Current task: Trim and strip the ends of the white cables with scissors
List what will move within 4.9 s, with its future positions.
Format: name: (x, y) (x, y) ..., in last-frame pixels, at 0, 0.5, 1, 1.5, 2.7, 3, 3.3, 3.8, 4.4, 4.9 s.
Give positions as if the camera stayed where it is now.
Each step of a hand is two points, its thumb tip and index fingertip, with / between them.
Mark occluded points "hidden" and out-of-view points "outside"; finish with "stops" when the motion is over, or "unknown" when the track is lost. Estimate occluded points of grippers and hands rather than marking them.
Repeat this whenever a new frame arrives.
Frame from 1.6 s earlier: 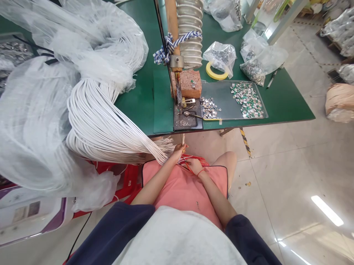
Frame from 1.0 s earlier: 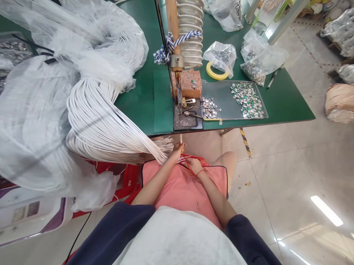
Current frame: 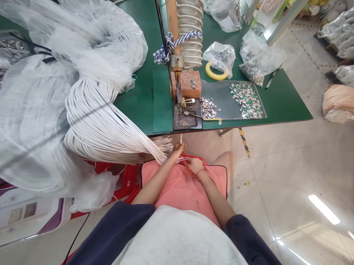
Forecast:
red-handled scissors: (187, 163) (187, 163) (187, 162) (188, 163) (189, 160) (188, 160) (188, 160) (188, 160) (191, 160) (196, 158)
left hand: (184, 143)/(185, 145) (184, 142)/(186, 145) (183, 142)/(185, 145) (177, 140)/(179, 141) unknown
right hand: (184, 163)/(186, 165) (184, 163)/(186, 166) (184, 163)/(185, 166) (187, 159)/(187, 163) (183, 157)/(185, 159) (183, 158)/(184, 159) (185, 161)/(185, 160) (185, 161)/(186, 161) (185, 158)/(187, 160) (189, 154)/(191, 158)

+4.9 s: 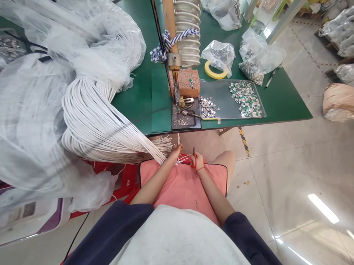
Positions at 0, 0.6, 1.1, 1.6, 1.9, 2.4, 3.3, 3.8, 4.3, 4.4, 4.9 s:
red-handled scissors: (195, 158) (194, 164) (192, 164) (191, 164) (191, 164) (191, 165) (192, 165) (196, 165) (191, 162) stops
right hand: (188, 153)/(190, 157) (186, 164)/(190, 169) (183, 165)/(190, 168) (182, 166)/(190, 168) (182, 165)/(190, 168) (182, 164)/(190, 168) (182, 165)/(192, 168) (185, 167)/(195, 170) (185, 163)/(184, 160) (184, 165)/(182, 161) (184, 161)/(186, 162)

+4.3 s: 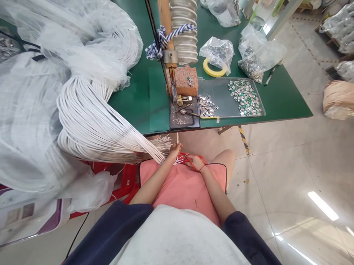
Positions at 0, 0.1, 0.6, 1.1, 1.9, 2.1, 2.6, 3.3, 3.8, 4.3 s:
right hand: (184, 163)/(183, 160) (184, 164)/(182, 160) (184, 160)/(185, 161) (183, 161)/(183, 158) (183, 161)/(186, 161) (184, 159)/(187, 161) (185, 155)/(188, 159) (184, 163)/(191, 170) stops

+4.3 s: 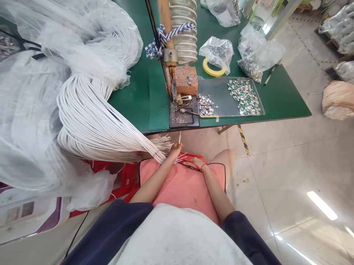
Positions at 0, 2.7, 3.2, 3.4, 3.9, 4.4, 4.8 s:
red-handled scissors: (192, 163) (187, 159) (194, 156) stops
right hand: (183, 162)/(189, 168) (184, 158)/(184, 158) (189, 151)/(191, 158) (188, 151)/(191, 157) (186, 154)/(187, 157) (186, 152)/(188, 157) (188, 152)/(190, 157)

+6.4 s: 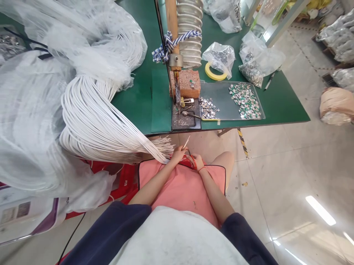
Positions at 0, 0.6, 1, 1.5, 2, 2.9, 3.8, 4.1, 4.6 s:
red-handled scissors: (191, 158) (192, 159) (191, 159) (194, 156) (194, 156) (194, 157) (196, 155) (196, 155) (202, 154)
right hand: (185, 155)/(191, 160) (185, 155)/(191, 161) (185, 156)/(191, 161) (189, 152)/(192, 157) (188, 152)/(191, 158) (190, 152)/(190, 159) (192, 150)/(190, 155) (192, 150)/(190, 155) (196, 149)/(196, 152)

